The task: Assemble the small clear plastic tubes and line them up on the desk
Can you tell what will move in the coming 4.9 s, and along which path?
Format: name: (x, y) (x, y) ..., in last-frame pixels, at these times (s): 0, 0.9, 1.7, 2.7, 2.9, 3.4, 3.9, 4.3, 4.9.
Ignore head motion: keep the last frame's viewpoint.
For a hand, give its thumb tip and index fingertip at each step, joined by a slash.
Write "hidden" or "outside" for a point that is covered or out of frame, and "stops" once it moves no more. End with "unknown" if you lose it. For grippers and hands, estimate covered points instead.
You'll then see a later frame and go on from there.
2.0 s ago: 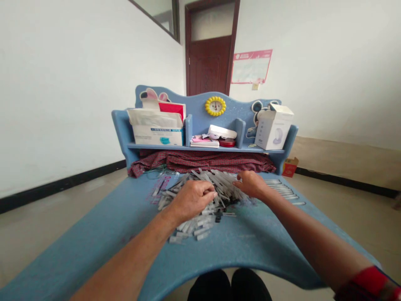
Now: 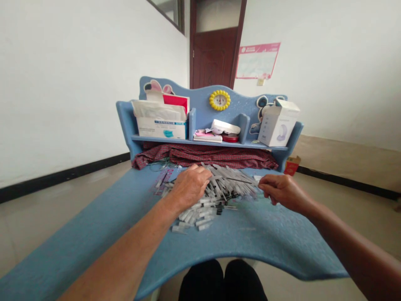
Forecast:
thin pen refill: (241, 181) (231, 178) hidden hidden hidden hidden hidden hidden hidden
left hand: (207, 181)/(209, 181) (219, 188)/(223, 185) (220, 190)/(223, 188) (223, 202)/(224, 202) (222, 204)/(225, 204) (222, 206)/(224, 206) (222, 209)/(223, 212) (223, 213)/(226, 213) (226, 212)/(229, 210)
right hand: (260, 187)/(261, 193) (240, 181)/(238, 182) (231, 203)/(227, 208) (248, 196)/(248, 198) (247, 195)/(246, 198) (246, 197)/(247, 201) (246, 199)/(247, 205) (245, 202)/(245, 209) (245, 204)/(245, 205)

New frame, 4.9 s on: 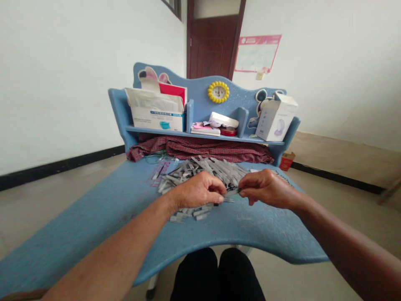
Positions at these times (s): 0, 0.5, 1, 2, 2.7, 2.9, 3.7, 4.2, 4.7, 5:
clear plastic pen tube: (230, 193) (230, 193) (231, 193) (229, 195) (228, 194) (229, 192) (222, 174) (220, 171) (216, 170) (216, 170)
left hand: (222, 203)/(225, 201) (222, 203)/(225, 201) (222, 202)/(225, 201) (222, 202)/(225, 201) (221, 202)/(222, 203) (221, 200)/(222, 202) (220, 185)/(217, 187) (218, 178)/(216, 181) stops
right hand: (241, 195)/(241, 196) (240, 193)/(240, 196) (238, 193)/(241, 195) (235, 195)/(248, 203) (235, 191)/(248, 201) (234, 190)/(247, 200) (235, 189)/(242, 196) (226, 204)/(225, 208) (219, 209)/(219, 210) (208, 217)/(209, 218)

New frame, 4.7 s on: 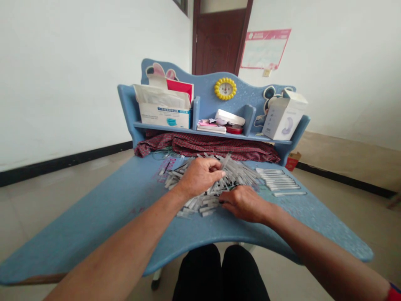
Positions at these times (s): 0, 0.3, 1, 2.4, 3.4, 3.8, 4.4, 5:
clear plastic pen tube: (222, 166) (223, 167) (221, 168) (219, 170) (226, 175) (237, 189) (237, 201) (236, 200)
small clear pen cap: hidden hidden (205, 204) (218, 209) (225, 205) (229, 211) stops
left hand: (225, 174)/(222, 176) (225, 175)/(222, 176) (224, 174)/(222, 175) (224, 170)/(225, 173) (232, 175)/(230, 174) (238, 197)/(236, 198) (241, 205)/(240, 202) (238, 206)/(238, 203)
right hand: (224, 206)/(225, 207) (214, 213)/(215, 214) (214, 223)/(209, 218) (218, 216)/(216, 204) (224, 204)/(225, 203) (230, 211)/(231, 213) (242, 182)/(240, 186) (235, 188)/(236, 191)

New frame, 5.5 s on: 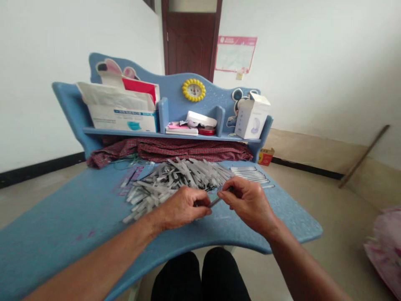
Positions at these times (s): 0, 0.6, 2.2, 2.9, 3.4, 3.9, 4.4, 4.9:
clear plastic pen tube: (216, 201) (240, 206) (262, 194) (260, 190) stops
small clear pen cap: (212, 214) (225, 208) (250, 193) (253, 196) hidden hidden hidden hidden
left hand: (208, 213)/(208, 215) (209, 207)/(206, 208) (189, 180)/(188, 184) (131, 267)/(137, 264) (140, 251)/(143, 252) (173, 187)/(177, 186) (172, 188)/(175, 186) (169, 185)/(172, 182)
right hand: (220, 194)/(222, 196) (259, 203)/(258, 208) (266, 199)/(260, 199) (241, 219)/(242, 222) (215, 202)/(215, 202) (205, 182)/(201, 179) (200, 181)/(197, 179) (207, 169)/(205, 170)

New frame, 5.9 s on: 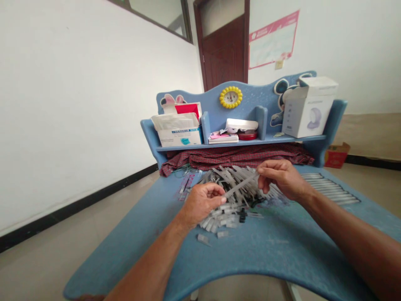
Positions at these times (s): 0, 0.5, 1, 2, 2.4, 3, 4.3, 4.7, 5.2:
clear plastic pen tube: (240, 185) (240, 186) (233, 172) (220, 173) (216, 175) (225, 188) (233, 178) stops
left hand: (227, 201)/(225, 198) (229, 200)/(230, 199) (226, 191)/(223, 190) (208, 188)/(207, 189) (205, 188)/(205, 190) (210, 199)/(210, 199) (222, 195)/(221, 193) (222, 196)/(221, 194) (223, 198)/(222, 197)
right hand: (257, 171)/(258, 177) (254, 172)/(256, 180) (252, 187)/(251, 190) (271, 172)/(270, 177) (270, 174)/(269, 179) (270, 175)/(270, 180) (248, 183)/(245, 180) (255, 169)/(258, 165) (257, 167)/(259, 165)

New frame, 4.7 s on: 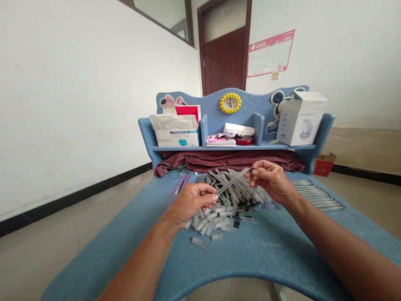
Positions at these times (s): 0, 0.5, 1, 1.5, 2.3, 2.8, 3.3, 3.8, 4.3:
clear plastic pen tube: (232, 181) (233, 182) (234, 184) (234, 186) (235, 191) stops
left hand: (219, 199)/(218, 197) (220, 200)/(219, 199) (220, 201)/(219, 201) (220, 204)/(219, 203) (220, 206)/(219, 207) stops
right hand: (252, 173)/(255, 169) (254, 172)/(256, 170) (254, 174)/(256, 172) (254, 174)/(255, 173) (254, 183)/(256, 186) (252, 182)/(254, 188) (251, 178)/(255, 192) (251, 178)/(257, 195) (250, 179)/(258, 196)

